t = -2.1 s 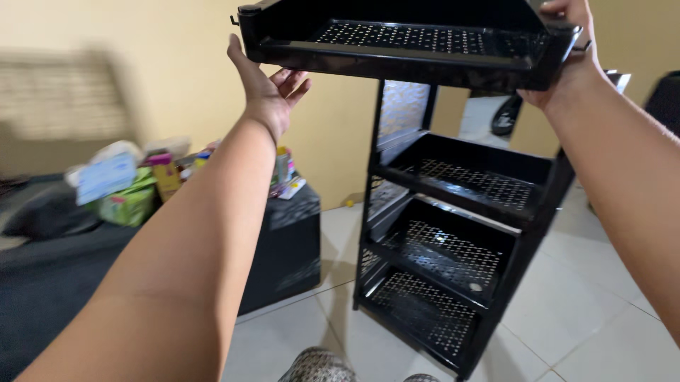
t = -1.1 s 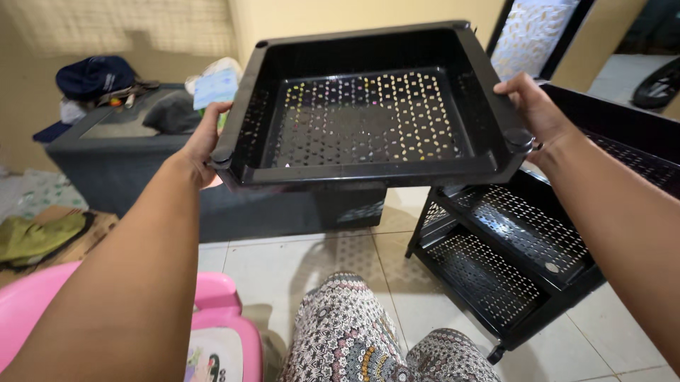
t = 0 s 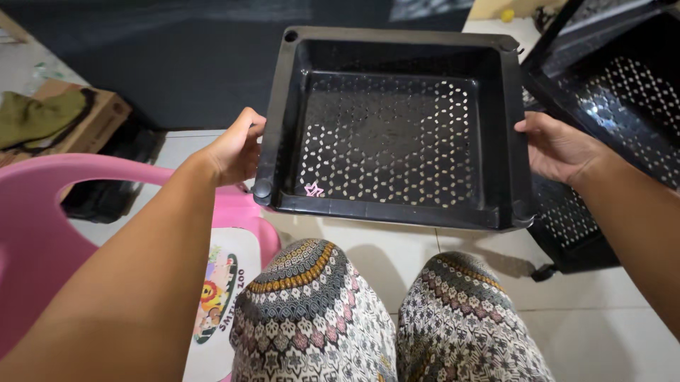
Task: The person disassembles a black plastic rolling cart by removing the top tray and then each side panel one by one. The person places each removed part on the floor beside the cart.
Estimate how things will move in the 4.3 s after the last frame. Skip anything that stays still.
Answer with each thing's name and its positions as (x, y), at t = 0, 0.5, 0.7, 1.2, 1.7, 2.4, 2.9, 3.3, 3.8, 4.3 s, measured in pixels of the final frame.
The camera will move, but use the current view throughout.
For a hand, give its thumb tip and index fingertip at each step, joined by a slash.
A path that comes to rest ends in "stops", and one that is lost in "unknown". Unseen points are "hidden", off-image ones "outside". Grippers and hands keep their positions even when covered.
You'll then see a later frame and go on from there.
black perforated plastic tray: (391, 133) (413, 170) (428, 174) (427, 164) (410, 162) (402, 168) (407, 165) (424, 180) stops
left hand: (265, 117)/(281, 136) (321, 154)/(328, 167) (341, 151)/(348, 162) (347, 148)/(356, 150) (335, 155)/(332, 151) (329, 164)/(328, 156) (336, 155)/(332, 147) (379, 118)/(371, 99) (509, 52)/(504, 20) outside
right hand: (520, 124)/(505, 121) (508, 183)/(504, 172) (513, 197)/(515, 183) (505, 188)/(519, 185) (476, 184)/(491, 180) (468, 187)/(465, 185) (478, 167)/(492, 162) (512, 130)/(529, 115) (634, 77)/(675, 56) outside

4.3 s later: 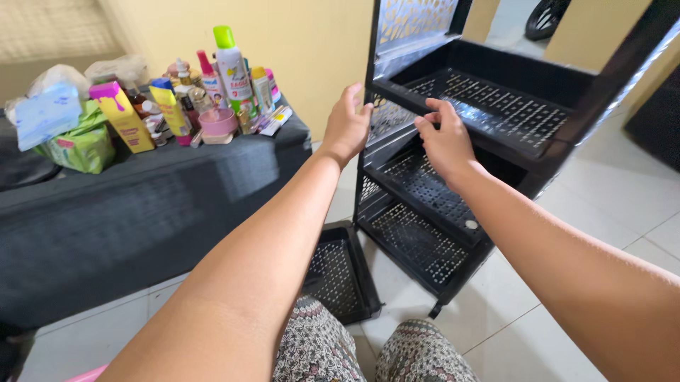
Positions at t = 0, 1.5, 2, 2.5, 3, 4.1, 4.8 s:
black lattice side panel: hidden (619, 45) (549, 32) (535, 37) (527, 40) (511, 36) (513, 39)
black plastic rolling cart: (462, 164) (468, 175) (448, 171) (451, 181) (458, 184) (441, 187) (441, 187)
left hand: (370, 105)/(357, 83) (557, 95)/(558, 72) (465, 96)/(440, 73) (430, 80)/(421, 82) (422, 79)/(405, 78) (408, 65)/(388, 65) (415, 57)/(388, 56)
right hand: (418, 122)/(427, 104) outside (491, 7)/outside (454, 2)/outside (590, 37)/outside (572, 54)/(587, 64) (573, 60)/(587, 78)

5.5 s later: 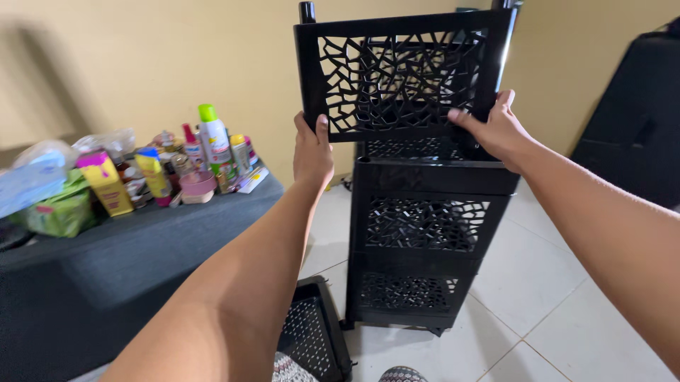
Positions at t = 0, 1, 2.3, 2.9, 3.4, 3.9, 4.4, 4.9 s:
black lattice side panel: (402, 80) (93, 261) (226, 362) (244, 367) (240, 370) outside stops
black plastic rolling cart: (421, 236) (421, 236) (421, 236) (421, 236) (421, 236) (421, 236) (421, 236) (459, 241)
left hand: (321, 116)/(306, 113) (126, 258)/(109, 258) outside outside outside/(221, 370) (271, 313)/(262, 295) (337, 232)/(326, 211) (403, 200)/(398, 171)
right hand: (451, 115)/(498, 92) (275, 199)/(293, 190) (309, 349)/(321, 343) (323, 377)/(330, 353) (324, 354)/(331, 333) (335, 306)/(336, 297) (381, 241)/(380, 240) (450, 185)/(462, 167)

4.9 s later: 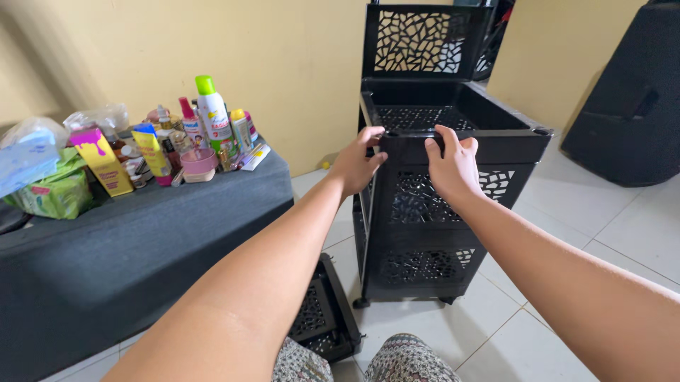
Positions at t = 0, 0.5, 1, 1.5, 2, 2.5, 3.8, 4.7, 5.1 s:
black lattice side panel: (423, 42) (423, 42) (423, 42) (423, 42) (423, 42) (423, 42) (496, 79) (493, 78) (486, 71)
black plastic rolling cart: (438, 202) (444, 205) (450, 206) (463, 203) (466, 207) (434, 203) (446, 214) stops
left hand: (384, 157)/(380, 130) (447, 184)/(464, 161) (420, 147)/(426, 121) (429, 155)/(445, 146) (439, 176)/(449, 144) (444, 188)/(460, 172) (402, 108)/(387, 97) (406, 108)/(395, 105) (401, 104)/(392, 101)
right hand: (428, 140)/(440, 124) (451, 167)/(505, 133) (539, 178)/(542, 154) (541, 181)/(576, 146) (463, 171)/(498, 147) (467, 155)/(477, 137) (557, 120)/(539, 128) (564, 117)/(543, 128) (560, 105)/(539, 130)

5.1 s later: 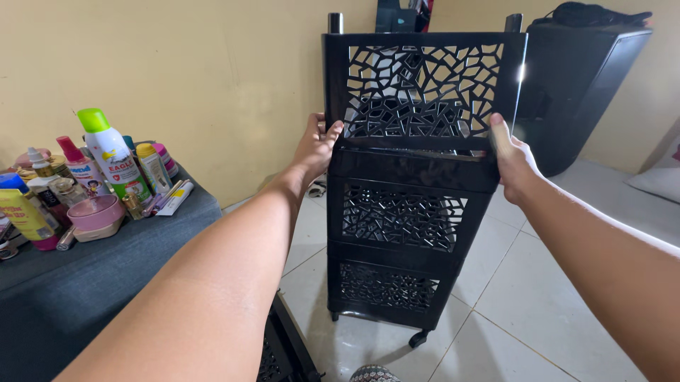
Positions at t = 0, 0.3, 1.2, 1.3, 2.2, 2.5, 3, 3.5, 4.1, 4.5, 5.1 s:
black lattice side panel: (423, 92) (426, 89) (431, 96) (429, 99) (406, 81) (383, 59) (274, 107) (140, 223) (144, 358) outside outside
left hand: (340, 122)/(330, 118) (341, 121)/(331, 116) (343, 141)/(328, 140) (345, 142)/(324, 143) (330, 130)/(314, 135) (297, 113)/(291, 120) (192, 166)/(180, 160) (87, 290)/(63, 279) outside outside outside
right hand: (497, 116)/(480, 140) (503, 112)/(482, 137) (455, 122)/(538, 70) (475, 125)/(548, 100) (498, 109)/(485, 120) (481, 86)/(465, 107) (383, 120)/(380, 123) (277, 201)/(282, 192) (253, 310)/(259, 304) (274, 352)/(280, 353) (284, 380)/outside

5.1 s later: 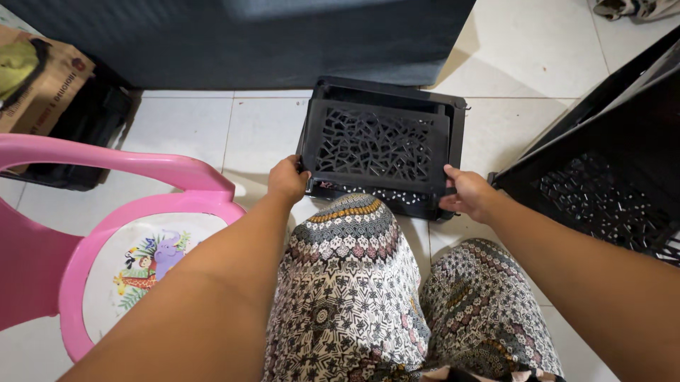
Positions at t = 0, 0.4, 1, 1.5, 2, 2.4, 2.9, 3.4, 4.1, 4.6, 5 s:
black lattice side panel: (375, 145) (380, 141) (532, 215) stops
black plastic rolling cart: (606, 175) (606, 175) (606, 175) (606, 175) (606, 175) outside outside outside outside outside outside
left hand: (309, 174)/(300, 159) (326, 165)/(317, 144) (403, 120)/(398, 88) outside outside outside outside outside outside outside outside
right hand: (448, 167)/(442, 183) (453, 167)/(445, 172) (521, 130)/(506, 127) outside unknown

